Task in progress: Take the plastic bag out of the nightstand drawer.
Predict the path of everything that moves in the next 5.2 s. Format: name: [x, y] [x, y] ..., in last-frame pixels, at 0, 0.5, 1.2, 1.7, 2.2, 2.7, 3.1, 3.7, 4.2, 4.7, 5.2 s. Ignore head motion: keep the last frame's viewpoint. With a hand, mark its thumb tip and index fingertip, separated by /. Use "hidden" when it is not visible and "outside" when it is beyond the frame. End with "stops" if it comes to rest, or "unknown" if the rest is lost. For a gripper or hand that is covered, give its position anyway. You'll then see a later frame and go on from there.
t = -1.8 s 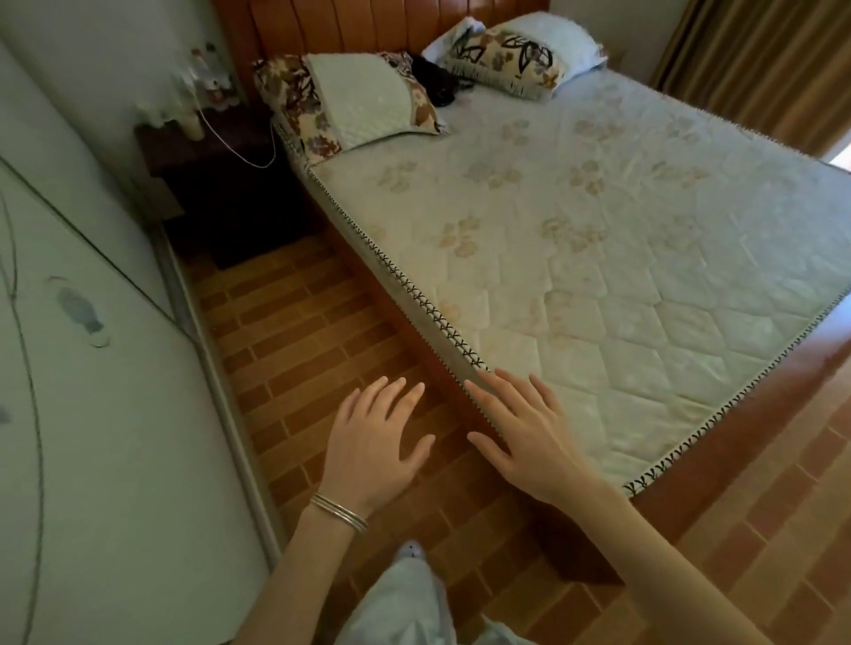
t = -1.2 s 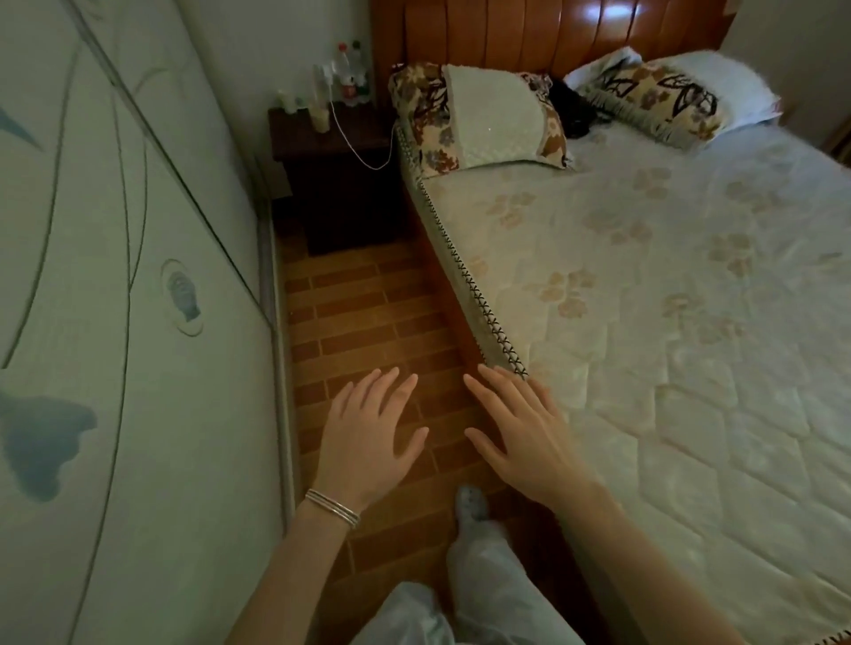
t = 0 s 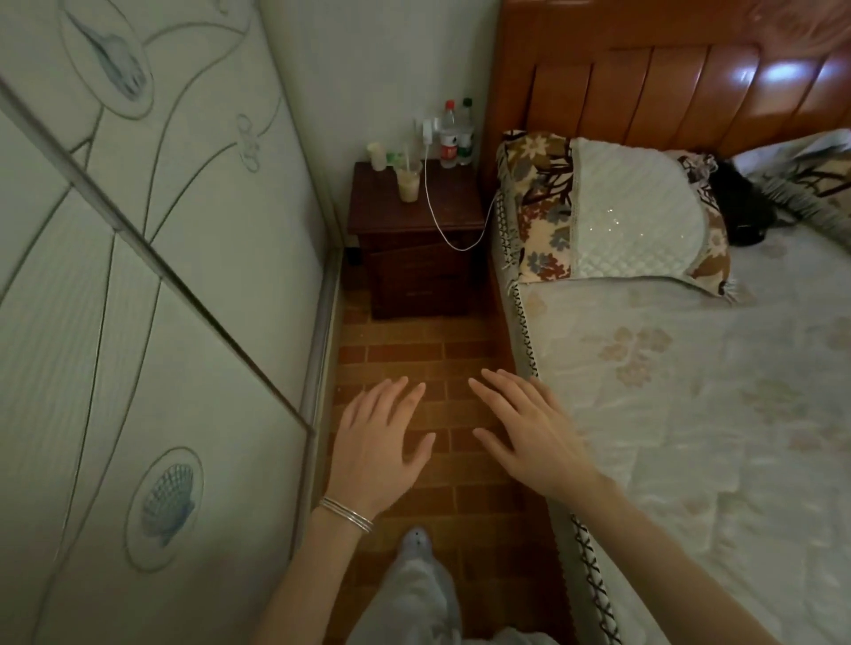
dark wooden nightstand drawer: [422, 295] [422, 295] [422, 295] [422, 295] [422, 295] [422, 295] [418, 295] [421, 313] [420, 321] stops
left hand: [434, 429]/[419, 388] [399, 300]/[392, 277] [407, 194]/[401, 185] [389, 218]/[390, 210] [400, 299]/[401, 291] [401, 311]/[402, 302] [402, 313]/[402, 303] [400, 323]/[401, 310] [401, 320]/[403, 310] [405, 310]/[404, 302] [405, 311]/[404, 301]
right hand: [476, 427]/[474, 381] [437, 288]/[438, 263] [433, 194]/[429, 183] [408, 211]/[408, 204] [417, 305]/[414, 291] [416, 307]/[416, 294] [421, 293]/[420, 291] [424, 317]/[423, 313] [421, 320]/[417, 319] [418, 309]/[414, 292] [421, 305]/[417, 302]

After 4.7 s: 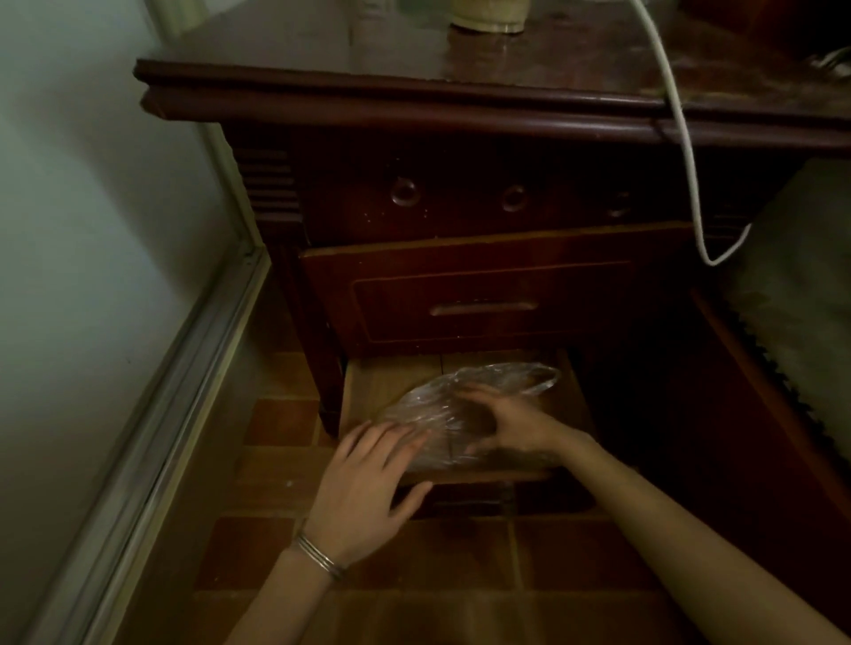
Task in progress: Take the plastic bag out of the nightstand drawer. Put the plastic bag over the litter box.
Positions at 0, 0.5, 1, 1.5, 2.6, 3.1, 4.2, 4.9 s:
clear plastic bag: [449, 412] [447, 419] [504, 535] outside [528, 603] [528, 541] hidden hidden
dark wooden nightstand drawer: [468, 487] [468, 487] [468, 487] [468, 487] [470, 473] [465, 386] hidden hidden
left hand: [431, 478]/[426, 436] [428, 482]/[425, 432] [427, 522]/[426, 436] outside/[453, 575] [475, 531]/[478, 485] [467, 431]/[460, 389] unknown
right hand: [464, 450]/[452, 388] [470, 430]/[457, 417] [531, 496]/[518, 466] outside/[547, 618] [539, 590]/[529, 572] [547, 538]/[535, 516] unknown

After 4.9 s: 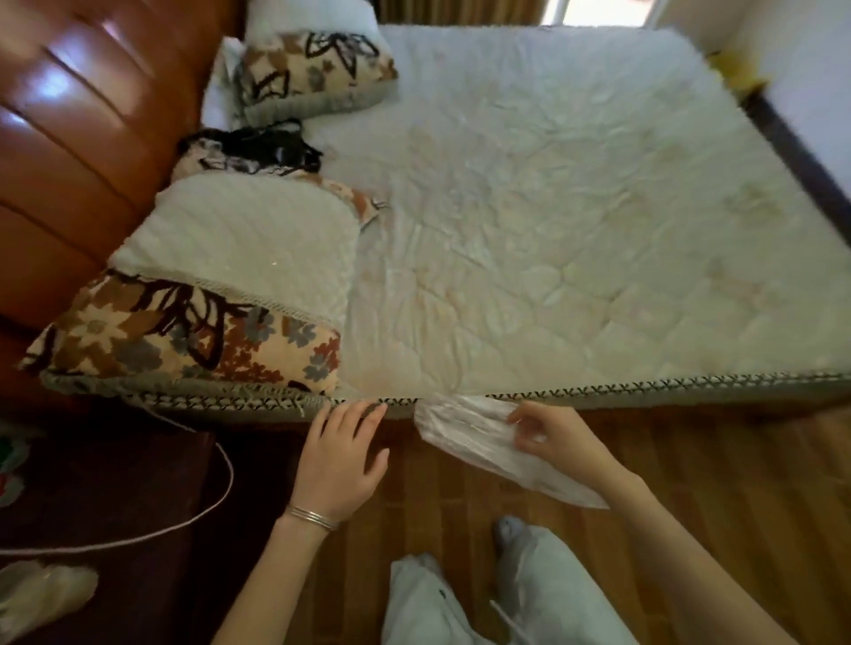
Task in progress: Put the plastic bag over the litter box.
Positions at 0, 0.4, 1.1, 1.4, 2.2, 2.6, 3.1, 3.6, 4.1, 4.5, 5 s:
clear plastic bag: [495, 443] [741, 473] outside outside outside outside outside outside outside outside outside
left hand: [385, 448]/[379, 412] [632, 407]/[630, 375] outside outside outside outside outside outside outside outside outside
right hand: [515, 442]/[507, 427] [752, 471]/[755, 454] outside outside outside outside outside outside outside outside outside

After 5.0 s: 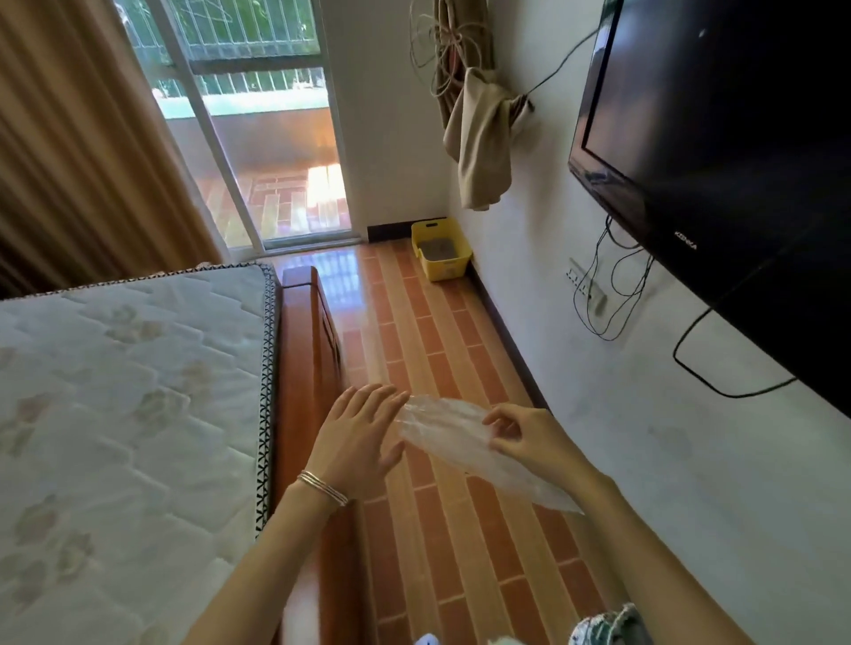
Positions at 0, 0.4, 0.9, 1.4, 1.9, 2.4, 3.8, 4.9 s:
clear plastic bag: [476, 446] [445, 363] [427, 246] [389, 196] [374, 174] [382, 139] [363, 137] [392, 201]
left hand: [403, 444]/[405, 401] [381, 367]/[381, 338] [389, 248]/[388, 231] [358, 196]/[358, 186] [351, 172]/[353, 164] [365, 144]/[366, 131] [349, 130]/[361, 123] [382, 195]/[392, 197]
right hand: [488, 445]/[481, 427] [452, 358]/[446, 345] [431, 243]/[428, 234] [395, 194]/[393, 188] [379, 171]/[377, 167] [387, 137]/[386, 134] [368, 138]/[369, 134] [391, 203]/[394, 202]

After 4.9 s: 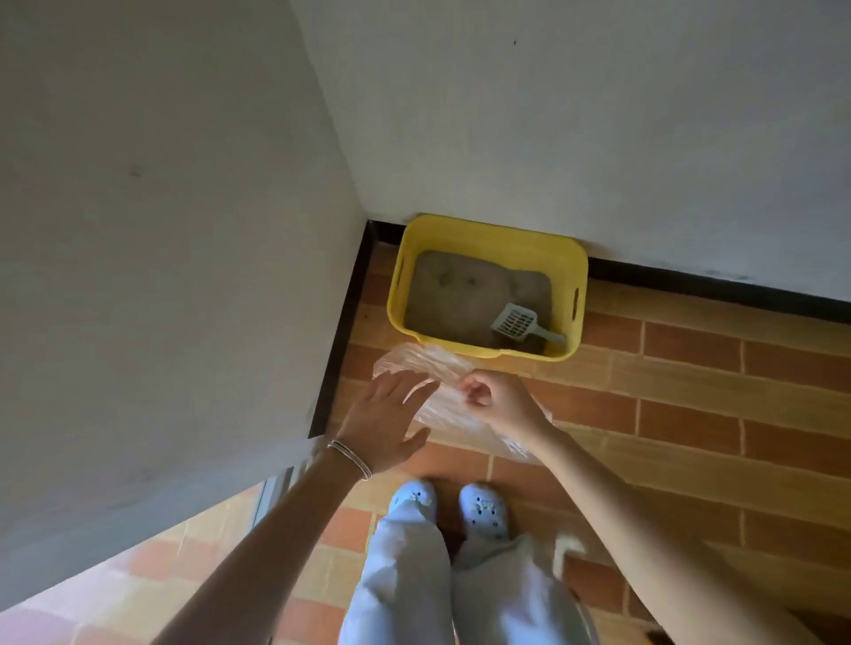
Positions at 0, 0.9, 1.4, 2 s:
clear plastic bag: [445, 396] [455, 410] [453, 411] [460, 420]
left hand: [427, 432]/[434, 388] [437, 410]/[441, 386] [441, 437]/[458, 418] [469, 417]/[483, 417]
right hand: [463, 405]/[457, 391] [477, 410]/[472, 397] [479, 415]/[472, 396] [474, 393]/[469, 389]

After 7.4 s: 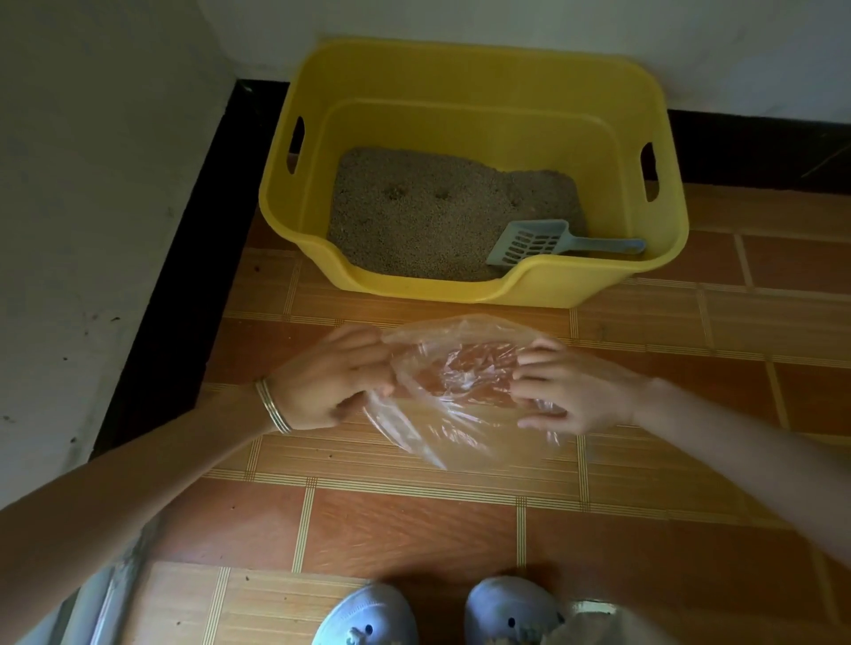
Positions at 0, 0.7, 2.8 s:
clear plastic bag: [459, 390] [424, 402] [434, 360]
left hand: [370, 377]/[383, 383] [359, 404]/[371, 400] [351, 409]/[370, 386]
right hand: [513, 415]/[498, 391] [451, 389]/[429, 372] [535, 400]/[500, 390]

